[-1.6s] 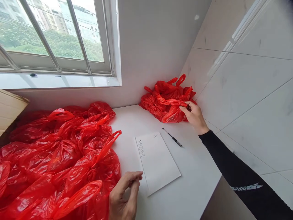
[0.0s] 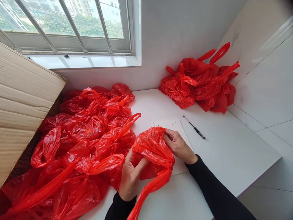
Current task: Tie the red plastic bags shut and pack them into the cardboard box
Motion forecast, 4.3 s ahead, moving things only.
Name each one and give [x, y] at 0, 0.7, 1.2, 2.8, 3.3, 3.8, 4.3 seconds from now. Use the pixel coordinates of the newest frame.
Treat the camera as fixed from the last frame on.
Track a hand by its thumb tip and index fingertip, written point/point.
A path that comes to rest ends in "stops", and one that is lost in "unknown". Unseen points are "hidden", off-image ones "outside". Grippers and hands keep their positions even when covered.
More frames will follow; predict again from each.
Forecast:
red plastic bag with long handles: [153, 153] [155, 155] [154, 155] [145, 147] [148, 147] [150, 150] [151, 152]
left hand: [150, 154]/[146, 143] [154, 156]/[154, 154] [150, 155]/[151, 153] [132, 157]/[134, 146] [145, 152]/[140, 145] [146, 159]/[144, 151] [152, 159]/[148, 153]
right hand: [160, 135]/[155, 138] [160, 135]/[159, 140] [159, 139]/[153, 139] [158, 146]/[154, 145] [159, 144]/[150, 140] [157, 144]/[154, 143] [158, 139]/[152, 138]

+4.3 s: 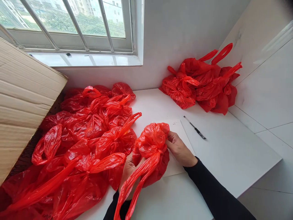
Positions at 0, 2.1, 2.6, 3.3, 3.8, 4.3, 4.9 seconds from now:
red plastic bag with long handles: [152, 151] [148, 146] [149, 146] [151, 145] [151, 145] [152, 142] [151, 142]
left hand: [153, 158]/[149, 152] [147, 160]/[140, 143] [150, 156]/[147, 141] unknown
right hand: [159, 139]/[153, 138] [157, 141]/[152, 129] [160, 136]/[155, 128] [160, 134]/[156, 129] [160, 136]/[156, 129] [161, 133]/[157, 128] [161, 132]/[157, 127]

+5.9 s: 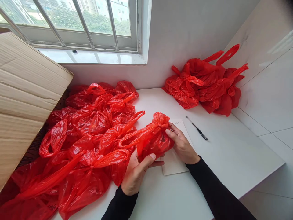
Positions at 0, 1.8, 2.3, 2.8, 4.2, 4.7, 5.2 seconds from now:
red plastic bag with long handles: [155, 137] [155, 142] [155, 153] [147, 147] [74, 93] stops
small knotted red plastic bag: [188, 98] [188, 98] [188, 98] [188, 98] [188, 98] [188, 98] [187, 91]
left hand: [154, 153]/[154, 141] [141, 149]/[142, 146] unknown
right hand: [166, 130]/[161, 124] [165, 137]/[159, 129] [165, 134]/[156, 129] [178, 124]/[162, 125] [171, 120]/[156, 127] [173, 115]/[167, 127] [183, 113]/[174, 115]

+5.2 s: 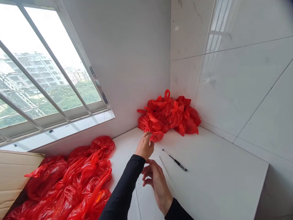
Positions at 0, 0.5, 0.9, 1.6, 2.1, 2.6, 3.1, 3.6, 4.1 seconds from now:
small knotted red plastic bag: [155, 131] [139, 175] [130, 205] [131, 199] [132, 207] [137, 202] [133, 205] [133, 204] [134, 200]
left hand: [151, 141]/[155, 136] [128, 193]/[129, 186] [119, 204]/[123, 191] [111, 211]/[121, 196] [122, 210]/[123, 193] [121, 207]/[130, 199] [131, 212]/[131, 197] [129, 208]/[130, 199] [124, 207]/[130, 196]
right hand: [151, 159]/[145, 164] [145, 166]/[139, 167] [134, 185]/[129, 186] [142, 178]/[141, 179] [127, 201]/[129, 190] [135, 191]/[134, 189] [133, 193]/[132, 190] [132, 197]/[131, 191] [134, 192]/[133, 186]

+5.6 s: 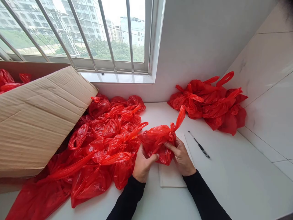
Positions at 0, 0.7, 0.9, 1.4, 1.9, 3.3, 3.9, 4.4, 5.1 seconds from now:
small knotted red plastic bag: [157, 144] [155, 140] [153, 139] [153, 140] [154, 142] [151, 138] [151, 139] [151, 140] [157, 140]
left hand: [160, 153]/[151, 138] [157, 148]/[151, 138] [156, 147]/[151, 138] [153, 145]/[151, 138] [155, 147]/[152, 139] [158, 150]/[153, 139] [157, 149]/[152, 141] [158, 152]/[153, 144] [150, 147]/[142, 132]

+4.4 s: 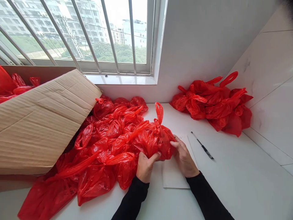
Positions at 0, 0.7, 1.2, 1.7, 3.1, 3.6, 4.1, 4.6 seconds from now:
small knotted red plastic bag: [154, 141] [159, 141] [167, 141] [161, 125] hidden [130, 94] stops
left hand: [161, 152]/[156, 144] [153, 147]/[145, 132] [172, 154]/[163, 134] [159, 116]/[158, 122] unknown
right hand: [171, 139]/[166, 133] [170, 141]/[167, 138] [174, 140]/[173, 139] [186, 135]/[179, 130] [181, 131]/[175, 132] stops

